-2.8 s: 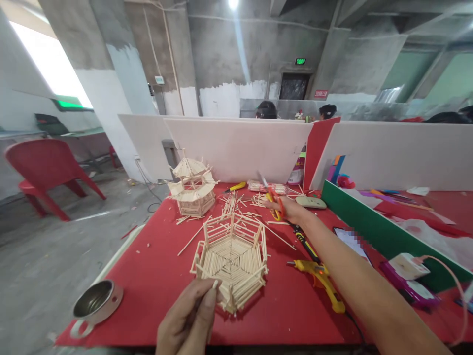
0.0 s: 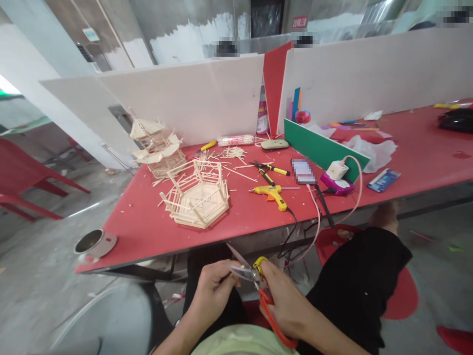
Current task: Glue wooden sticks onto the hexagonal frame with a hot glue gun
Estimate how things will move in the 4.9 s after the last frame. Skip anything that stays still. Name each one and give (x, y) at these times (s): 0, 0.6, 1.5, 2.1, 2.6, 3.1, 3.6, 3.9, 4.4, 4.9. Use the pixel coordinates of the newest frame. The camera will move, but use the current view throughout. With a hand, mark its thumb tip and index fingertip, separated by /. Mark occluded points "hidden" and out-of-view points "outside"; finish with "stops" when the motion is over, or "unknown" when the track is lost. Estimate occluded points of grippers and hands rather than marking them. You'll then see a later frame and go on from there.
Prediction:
red and yellow scissors: (262, 283) (263, 286) (255, 280) (253, 284) (250, 272) (250, 270) (259, 233) (244, 167) (228, 169) (228, 169)
short wooden stick: (234, 271) (229, 269) (225, 263) (221, 264) (216, 260) (216, 261) (215, 249) (203, 234) (203, 231) (208, 204)
left hand: (239, 271)/(246, 279) (235, 268)/(232, 288) (228, 262)/(234, 268) (226, 262)/(230, 280) (222, 259)/(226, 260) (221, 259)/(225, 262) (215, 248)/(219, 263) (202, 236)/(213, 238) (199, 225)/(201, 225) (192, 220)/(179, 203)
right hand: (269, 302)/(261, 286) (267, 302)/(264, 290) (264, 297)/(257, 284) (263, 302)/(258, 291) (255, 283)/(252, 272) (257, 275)/(253, 265) (259, 235)/(265, 238) (243, 169)/(254, 172) (212, 220)/(215, 220) (203, 202)/(208, 212)

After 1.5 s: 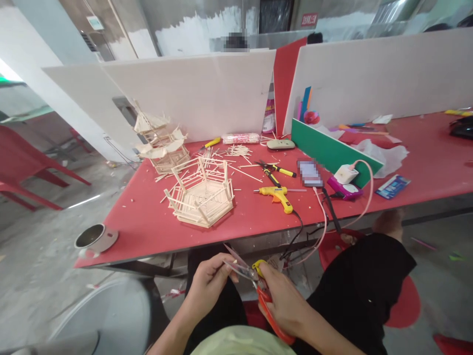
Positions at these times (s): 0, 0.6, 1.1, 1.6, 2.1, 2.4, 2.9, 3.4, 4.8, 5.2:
red and yellow scissors: (259, 283) (257, 287) (255, 275) (255, 272) (266, 236) (251, 166) (235, 167) stops
short wooden stick: (230, 264) (225, 266) (220, 262) (221, 262) (220, 250) (208, 234) (209, 231) (214, 203) (205, 201) (205, 201)
left hand: (233, 264)/(239, 270) (231, 264)/(234, 282) (227, 261)/(231, 262) (227, 261)/(230, 264) (220, 249)/(224, 265) (208, 236)/(218, 238) (205, 224)/(206, 225) (197, 219)/(184, 201) (196, 207)/(197, 205) (195, 206)/(197, 204)
right hand: (268, 300)/(261, 287) (267, 306)/(262, 294) (259, 286)/(256, 274) (261, 278)/(257, 268) (265, 237)/(271, 241) (250, 168)/(260, 171) (219, 220)/(221, 220) (209, 201)/(214, 212) (203, 192)/(209, 206) (204, 191)/(210, 206)

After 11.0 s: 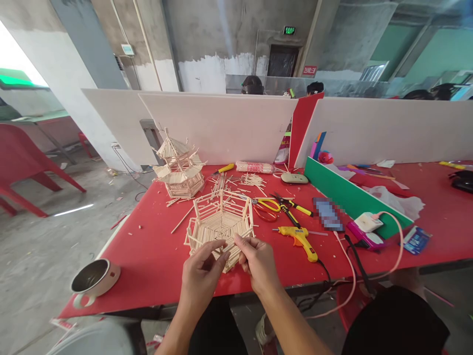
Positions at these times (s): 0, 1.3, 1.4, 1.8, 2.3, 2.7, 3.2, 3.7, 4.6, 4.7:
yellow hot glue gun: (299, 237) (297, 234) (295, 237) (303, 248) (257, 243) (244, 240) (242, 241) (242, 241) (255, 237) (269, 232)
short wooden stick: (234, 246) (251, 272) (248, 272) (235, 289) (218, 276) (221, 269) (222, 268) (223, 267) stops
left hand: (226, 252)/(225, 246) (256, 280)/(255, 293) (251, 279)/(250, 294) (240, 289)/(240, 300) (223, 275)/(226, 275) (224, 267)/(226, 269) (226, 265)/(229, 267) stops
right hand: (235, 234)/(238, 248) (300, 246)/(305, 240) (303, 248)/(303, 245) (299, 267)/(298, 264) (247, 256)/(261, 246) (246, 249)/(252, 240) (246, 248)/(251, 242) (247, 248)/(251, 245) (256, 246)/(263, 236) (269, 242)/(277, 234)

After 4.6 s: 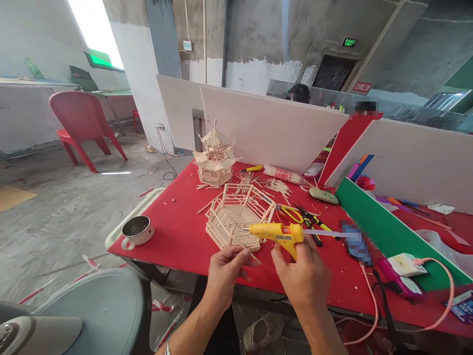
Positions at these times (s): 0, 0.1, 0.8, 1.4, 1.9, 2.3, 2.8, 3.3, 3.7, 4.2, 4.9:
yellow hot glue gun: (282, 235) (296, 234) (301, 234) (303, 233) (300, 257) (305, 258) stops
short wooden stick: (248, 250) (248, 250) (254, 236) (254, 234) (254, 234) (255, 240) (254, 244) (247, 233) stops
left hand: (251, 249)/(251, 256) (252, 248)/(250, 254) (254, 237)/(252, 242) (252, 235)/(250, 242) (254, 235)/(251, 244) (255, 240)/(251, 247) (252, 250)/(249, 249) (238, 242)/(228, 224) (236, 242)/(230, 226) (236, 239)/(231, 226) (235, 238)/(231, 226)
right hand: (282, 242)/(290, 236) (294, 244)/(305, 238) (307, 242)/(311, 239) (307, 241)/(313, 237) (302, 262)/(310, 267) (261, 244)/(251, 249) (262, 232)/(261, 243) (257, 228)/(259, 240) stops

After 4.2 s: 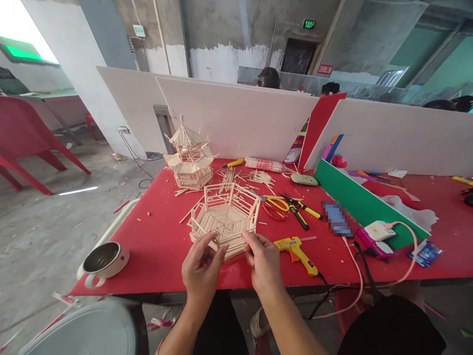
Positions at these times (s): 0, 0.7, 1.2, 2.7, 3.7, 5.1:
right hand: (244, 231)/(248, 244) (243, 231)/(247, 244) (243, 231)/(246, 243) (243, 231)/(245, 243) (259, 230)/(254, 224) (259, 230)/(253, 224)

